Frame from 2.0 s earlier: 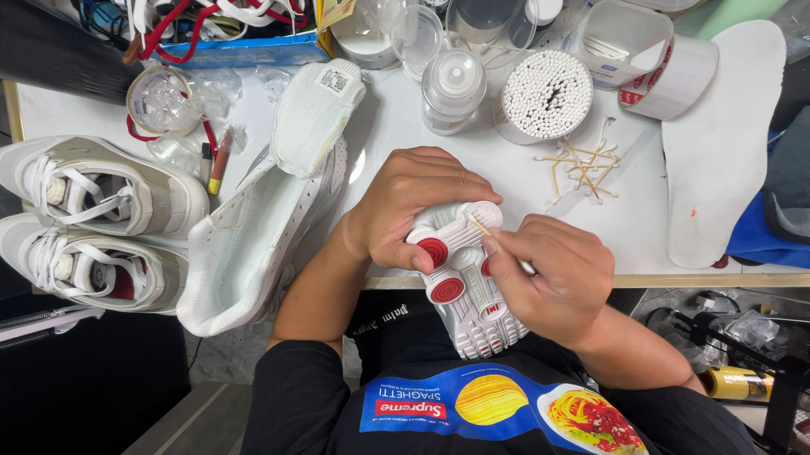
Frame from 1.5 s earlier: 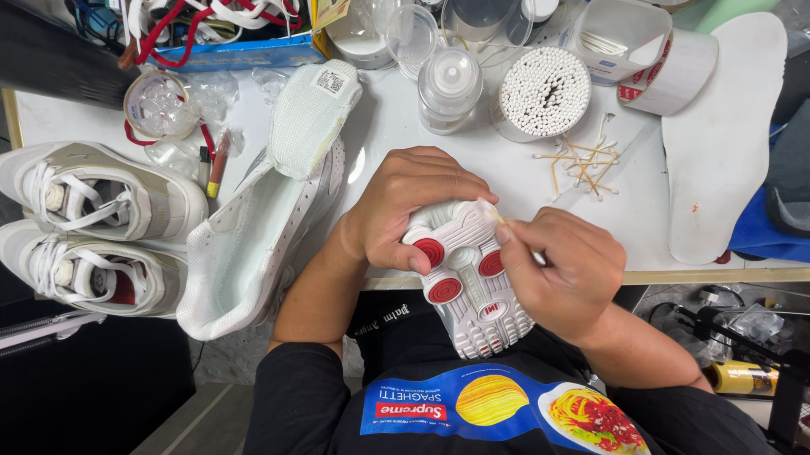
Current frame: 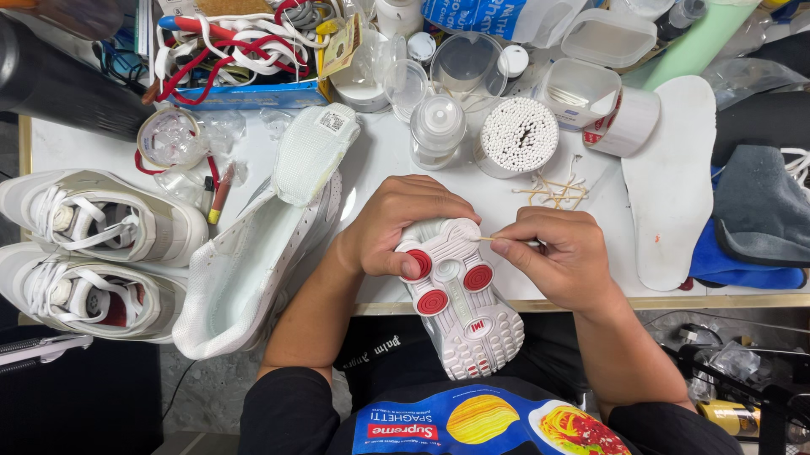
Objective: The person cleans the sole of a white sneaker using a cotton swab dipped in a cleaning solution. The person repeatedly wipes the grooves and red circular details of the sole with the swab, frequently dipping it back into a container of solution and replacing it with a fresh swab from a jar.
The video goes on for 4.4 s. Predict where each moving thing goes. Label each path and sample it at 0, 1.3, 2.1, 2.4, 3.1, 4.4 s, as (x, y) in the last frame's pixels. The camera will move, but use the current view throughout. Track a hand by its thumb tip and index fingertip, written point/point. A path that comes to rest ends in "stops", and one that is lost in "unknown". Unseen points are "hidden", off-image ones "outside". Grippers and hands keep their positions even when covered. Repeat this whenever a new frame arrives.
white sneaker with red circles on the sole: (461, 296) (455, 302) (455, 296) (453, 294) (454, 288) (447, 277)
right hand: (498, 244)/(499, 240) (496, 247)/(501, 246) (496, 243)/(502, 240) (493, 242)/(499, 242) (496, 250)/(495, 240) (477, 233)/(481, 229)

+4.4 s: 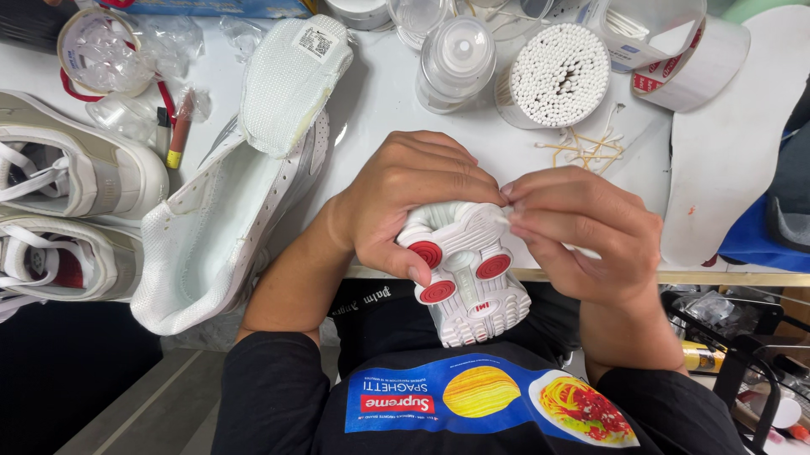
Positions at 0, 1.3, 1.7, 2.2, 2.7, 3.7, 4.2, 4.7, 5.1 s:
white sneaker with red circles on the sole: (466, 274) (459, 249) (458, 247) (463, 253) (467, 263) (467, 254) stops
wooden cotton swab: (547, 236) (539, 227) (536, 236) (532, 241) (534, 257) (535, 252) (534, 255) (552, 239) (534, 245)
left hand: (427, 293)/(488, 201) (465, 306)/(483, 185) (464, 303)/(476, 185) (437, 293)/(486, 182) (418, 282)/(490, 190) (414, 268)/(489, 183) (430, 276)/(490, 184) (425, 271)/(486, 182) (437, 271)/(486, 179)
right hand: (506, 215)/(515, 214) (497, 210)/(510, 204) (494, 211)/(506, 205) (503, 210)/(511, 202) (503, 224)/(512, 221) (500, 229)/(510, 228) (496, 232)/(505, 229) (507, 226)/(515, 229) (496, 231)/(507, 225)

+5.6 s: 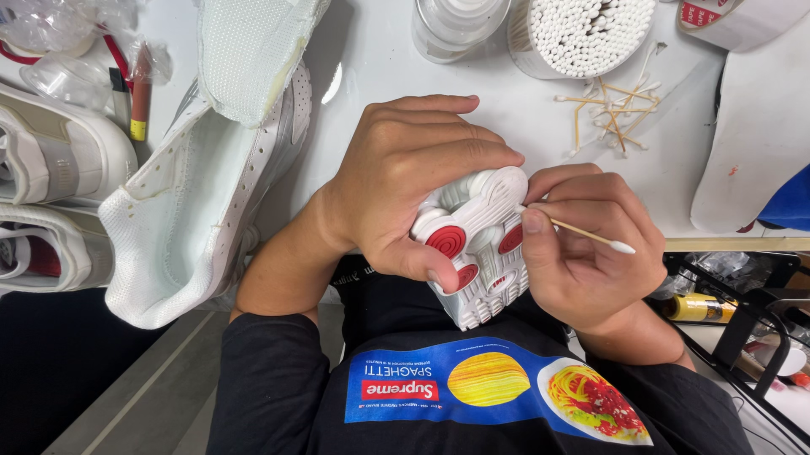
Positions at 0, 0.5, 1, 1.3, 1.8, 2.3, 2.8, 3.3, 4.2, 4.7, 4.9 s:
wooden cotton swab: (573, 229) (575, 226) (570, 232) (579, 232) (553, 255) (559, 245) (576, 237) (565, 239) (551, 242) (531, 261) (527, 270)
right hand: (524, 201)/(541, 206) (529, 194)/(544, 205) (524, 199)/(540, 208) (540, 192)/(553, 209) (518, 213)/(537, 223) (516, 213)/(534, 222) (534, 197)/(552, 211) (515, 214)/(532, 220) (510, 212)/(528, 226) (500, 229)/(519, 236) (494, 231)/(514, 238)

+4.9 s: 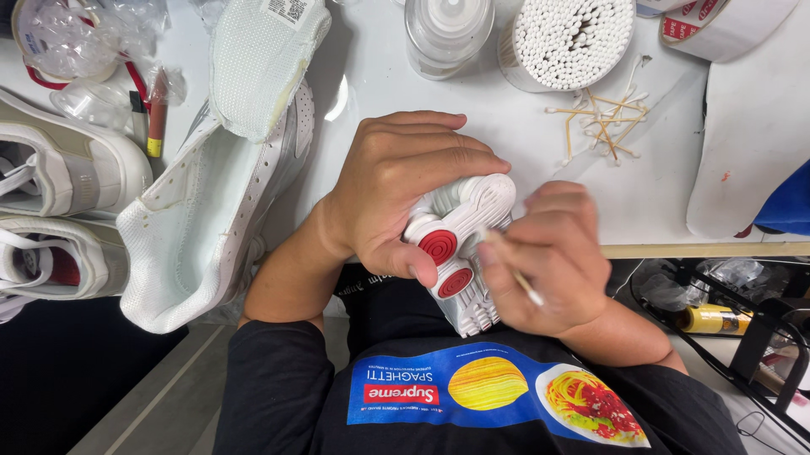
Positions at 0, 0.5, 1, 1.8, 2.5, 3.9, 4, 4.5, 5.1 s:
wooden cotton swab: (514, 269) (516, 254) (518, 255) (531, 234) (501, 232) (497, 253) (519, 249) (526, 252) (536, 236)
left hand: (432, 285)/(494, 161) (431, 287)/(494, 163) (432, 293)/(495, 166) (426, 302)/(489, 164) (437, 301)/(489, 161) (427, 291)/(487, 161) (429, 292)/(490, 159) (431, 291)/(496, 162) (428, 300)/(498, 166)
right hand: (482, 233)/(500, 239) (480, 220)/(497, 228) (482, 223)/(500, 229) (487, 218)/(502, 213) (488, 219)/(511, 232) (474, 235)/(497, 249) (480, 225)/(500, 242) (480, 227)/(499, 241) (503, 210)/(522, 234)

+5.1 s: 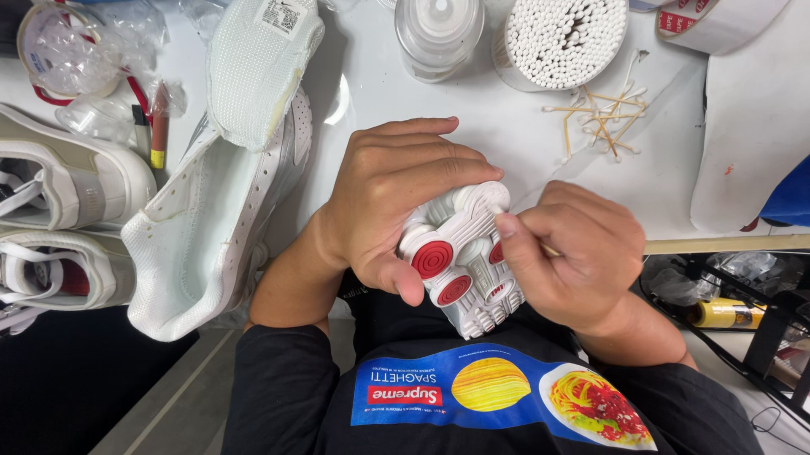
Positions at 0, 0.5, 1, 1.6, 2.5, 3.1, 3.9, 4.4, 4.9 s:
white sneaker with red circles on the sole: (462, 259) (466, 262) (462, 271) (464, 275) (478, 293) (478, 296) (477, 289) (450, 294) (455, 316)
wooden cotton swab: (529, 238) (542, 237) (565, 222) (544, 231) (551, 230) (532, 254) (543, 249) (529, 183) (516, 204)
left hand: (416, 305)/(487, 169) (420, 324)/(491, 178) (410, 310)/(491, 189) (389, 322)/(489, 203) (397, 329)/(496, 211) (396, 328)/(498, 210) (415, 302)/(500, 190) (336, 155)/(444, 121) (387, 175)/(471, 154)
right hand: (495, 213)/(515, 236) (494, 216)/(522, 237) (543, 213)/(541, 216) (514, 220)/(533, 224) (527, 219)/(545, 225) (519, 243)/(540, 251) (516, 235)/(532, 244) (510, 189)/(513, 185) (484, 203)/(498, 203)

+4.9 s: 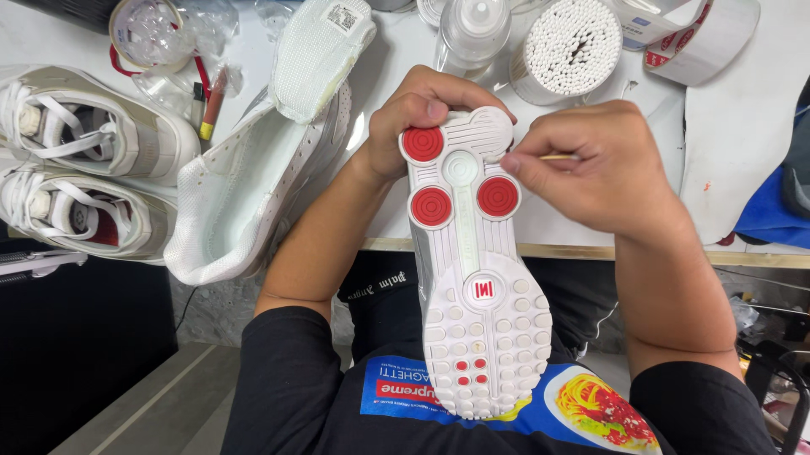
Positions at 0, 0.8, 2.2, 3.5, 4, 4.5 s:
wooden cotton swab: (538, 158) (559, 156) (549, 158) (533, 173) (509, 170) (502, 161)
left hand: (432, 113)/(499, 119) (443, 112)/(508, 116) (439, 118)/(508, 124) (407, 136)/(493, 133) (398, 134)/(485, 130) (397, 136)/(486, 128)
right hand: (510, 156)/(522, 158) (528, 154)/(545, 161) (529, 157)/(549, 162) (511, 165)/(524, 177) (500, 163)/(508, 172) (504, 154)/(510, 167)

